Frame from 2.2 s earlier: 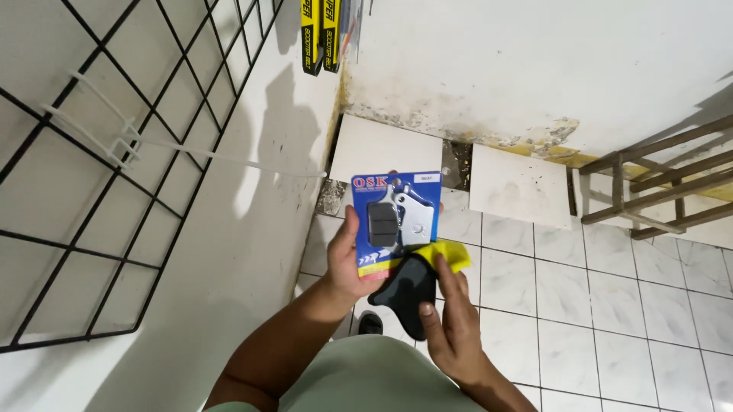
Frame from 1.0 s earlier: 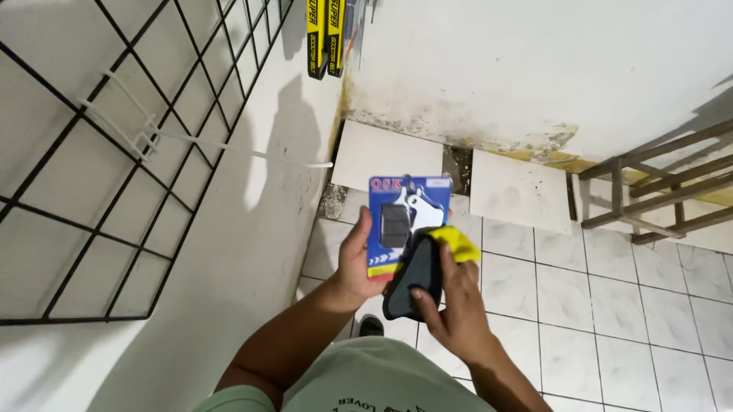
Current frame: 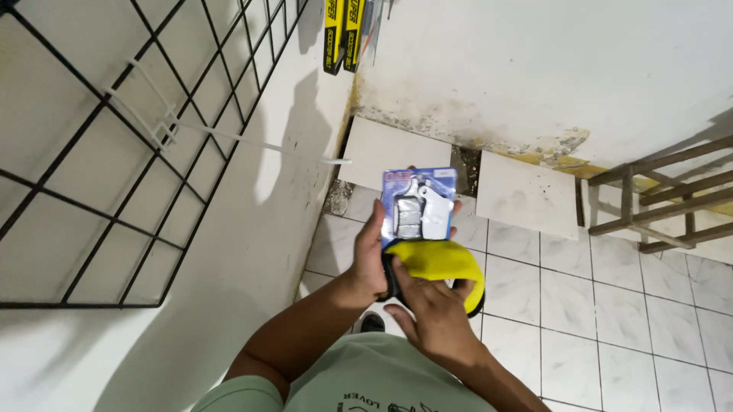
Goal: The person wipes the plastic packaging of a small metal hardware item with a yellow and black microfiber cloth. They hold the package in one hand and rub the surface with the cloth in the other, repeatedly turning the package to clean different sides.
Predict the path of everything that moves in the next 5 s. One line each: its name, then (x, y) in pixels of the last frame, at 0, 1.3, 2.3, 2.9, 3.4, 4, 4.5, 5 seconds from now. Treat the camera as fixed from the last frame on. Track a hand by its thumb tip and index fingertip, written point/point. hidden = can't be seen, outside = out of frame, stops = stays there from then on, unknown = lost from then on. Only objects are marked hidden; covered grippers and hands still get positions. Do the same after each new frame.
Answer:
blue brake pad package: (418, 213) (410, 220) (423, 242) (447, 213) (428, 217) (428, 225) (434, 216) (461, 207)
yellow and black microfiber cloth: (435, 264) (453, 265) (457, 249) (438, 269) (419, 270) (427, 270) (424, 269) (447, 258)
left hand: (379, 202)/(437, 190) (383, 213)/(430, 196) (402, 239)/(440, 228) (394, 225)/(405, 193) (413, 245)/(391, 197) (409, 255)/(386, 208) (421, 241)/(400, 196) (440, 235)/(426, 191)
right hand: (385, 310)/(398, 261) (419, 297)/(429, 261) (451, 276)/(469, 227) (495, 224)/(489, 232) (453, 241)/(461, 237) (465, 245)/(472, 241) (453, 241)/(466, 235) (497, 225)/(497, 228)

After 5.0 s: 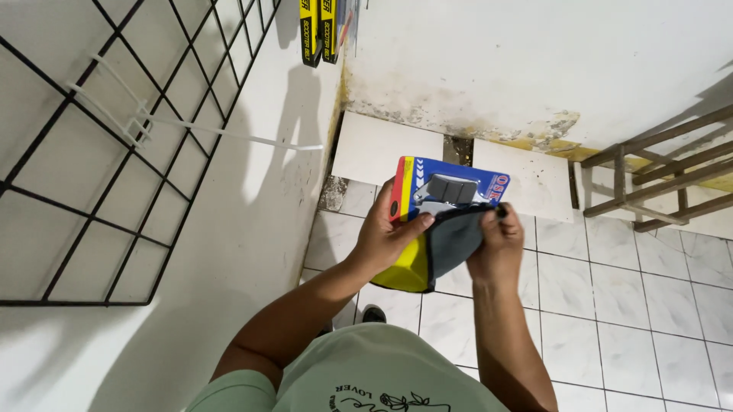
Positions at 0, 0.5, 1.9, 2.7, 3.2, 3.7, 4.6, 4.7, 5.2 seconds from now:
blue brake pad package: (448, 193) (454, 185) (450, 193) (440, 184) (441, 179) (440, 185) (441, 186) (438, 189) (437, 190)
left hand: (429, 223)/(413, 180) (434, 211)/(420, 169) (428, 219)/(410, 165) (429, 218)/(412, 174) (429, 216)/(413, 170) (428, 219)/(414, 176) (432, 223)/(420, 181) (431, 223)/(418, 183) (431, 228)/(415, 186)
right hand: (485, 210)/(485, 213) (487, 206)/(482, 208) (490, 201)/(489, 205) (478, 198)/(487, 201) (475, 201)/(486, 202) (485, 195)/(493, 195) (477, 206)/(485, 213) (490, 204)/(494, 212) (497, 207)/(491, 212)

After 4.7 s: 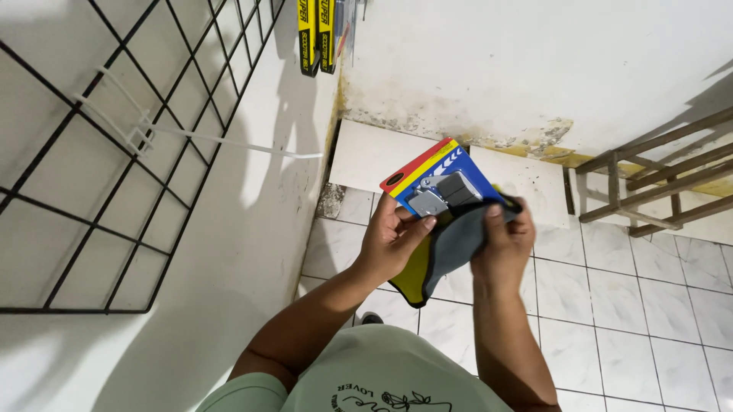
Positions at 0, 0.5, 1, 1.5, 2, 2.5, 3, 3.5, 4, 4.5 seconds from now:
blue brake pad package: (440, 189) (439, 190) (437, 190) (437, 187) (435, 185) (427, 183) (423, 191) (421, 185) (421, 192) (422, 192)
yellow and black microfiber cloth: (449, 243) (448, 246) (438, 249) (431, 253) (438, 247) (424, 256) stops
left hand: (433, 223)/(420, 184) (433, 228)/(417, 186) (429, 225)/(414, 188) (429, 222)/(410, 184) (429, 221)/(408, 181) (424, 219)/(402, 182) (420, 226)/(401, 184) (417, 223)/(398, 186) (421, 229)/(393, 191) (418, 228)/(392, 192)
right hand: (491, 203)/(495, 211) (498, 207)/(493, 212) (475, 210)/(478, 216) (456, 222)/(465, 221) (468, 214)/(475, 216) (443, 226)/(453, 222) (447, 242)/(451, 230) (443, 234)/(449, 219) (447, 225)/(449, 224) (451, 222)/(453, 217)

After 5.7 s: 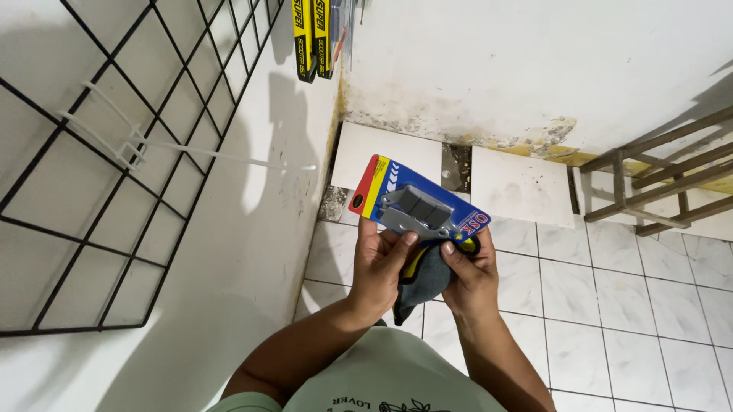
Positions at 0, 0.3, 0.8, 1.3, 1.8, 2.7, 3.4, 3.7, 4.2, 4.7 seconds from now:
blue brake pad package: (416, 207) (416, 203) (413, 202) (421, 207) (421, 210) (415, 202) (423, 184) (427, 187) (425, 188) (428, 194)
yellow and black microfiber cloth: (424, 275) (426, 277) (425, 276) (427, 273) (429, 276) (421, 272) (433, 246) (435, 246) (423, 255) (434, 251)
left hand: (412, 240)/(385, 201) (414, 236)/(384, 196) (411, 236)/(379, 195) (416, 240)/(385, 197) (417, 246)/(386, 204) (415, 239)/(398, 211) (419, 219)/(406, 192) (421, 225)/(410, 194) (418, 226)/(407, 193) (422, 232)/(410, 198)
right hand: (442, 246)/(457, 227) (441, 249)/(455, 224) (447, 250)/(457, 233) (448, 249)/(459, 230) (451, 246)/(460, 230) (442, 234)/(449, 223) (466, 197)/(465, 201) (471, 193)/(470, 200) (464, 203)/(463, 214) (475, 201)/(472, 211)

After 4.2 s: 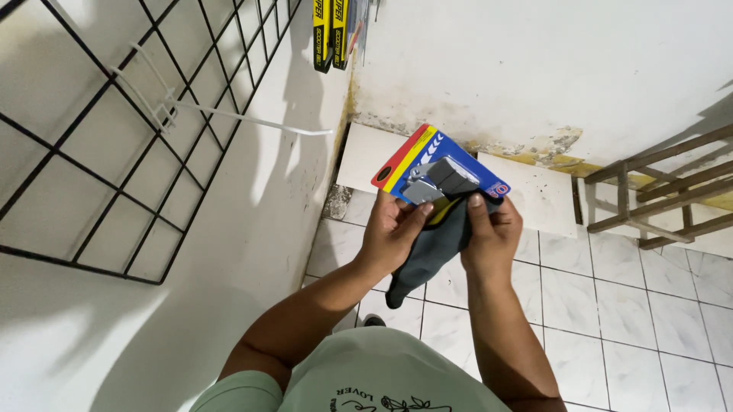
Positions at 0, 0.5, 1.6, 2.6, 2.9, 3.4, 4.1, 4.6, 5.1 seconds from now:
blue brake pad package: (439, 176) (441, 182) (439, 181) (457, 173) (458, 173) (448, 180) (442, 186) (445, 194) (444, 184)
yellow and black microfiber cloth: (434, 240) (445, 238) (424, 249) (438, 236) (435, 240) (430, 241) (426, 246) (447, 230) (437, 229)
left hand: (431, 213)/(420, 180) (434, 219)/(424, 185) (425, 208)/(408, 158) (430, 207)/(421, 145) (432, 204)/(425, 144) (422, 210)/(408, 152) (417, 213)/(402, 158) (419, 230)/(423, 176) (417, 220)/(415, 169)
right hand: (476, 191)/(475, 202) (487, 191)/(483, 200) (469, 211)/(460, 206) (485, 192)/(479, 184) (486, 196)/(478, 187) (467, 204)/(461, 197) (464, 210)/(462, 195) (469, 201)/(469, 188) (464, 180)/(467, 180)

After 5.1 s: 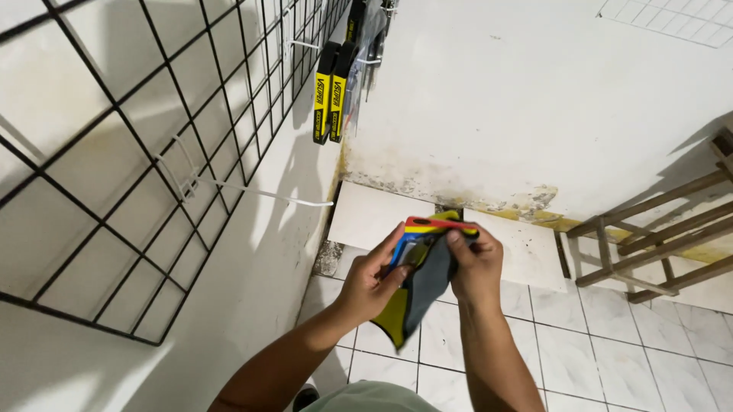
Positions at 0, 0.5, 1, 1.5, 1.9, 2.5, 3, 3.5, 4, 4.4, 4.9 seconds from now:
blue brake pad package: (426, 238) (411, 235) (414, 254) (413, 261) (408, 283) (424, 243) (422, 230) (423, 225) (419, 223) stops
yellow and black microfiber cloth: (423, 280) (433, 259) (445, 268) (455, 252) (450, 291) (418, 306) (430, 286) (435, 265) (425, 269) stops
left hand: (403, 271)/(399, 224) (406, 258)/(399, 207) (407, 270)/(408, 222) (409, 281)/(411, 227) (409, 281)/(414, 231) (400, 265)/(384, 211) (398, 258)/(382, 213) (406, 263)/(398, 223) (400, 259)/(395, 222) (400, 255)/(395, 216) (395, 253)/(391, 214)
right hand: (446, 234)/(448, 234) (456, 217)/(460, 214) (440, 236)/(445, 220) (470, 239)/(471, 205) (430, 250)/(432, 231) (439, 260)/(445, 264) (460, 280)/(454, 262) (418, 289)/(422, 251) (413, 292)/(417, 255) (413, 289)/(418, 250) (412, 286)/(414, 249)

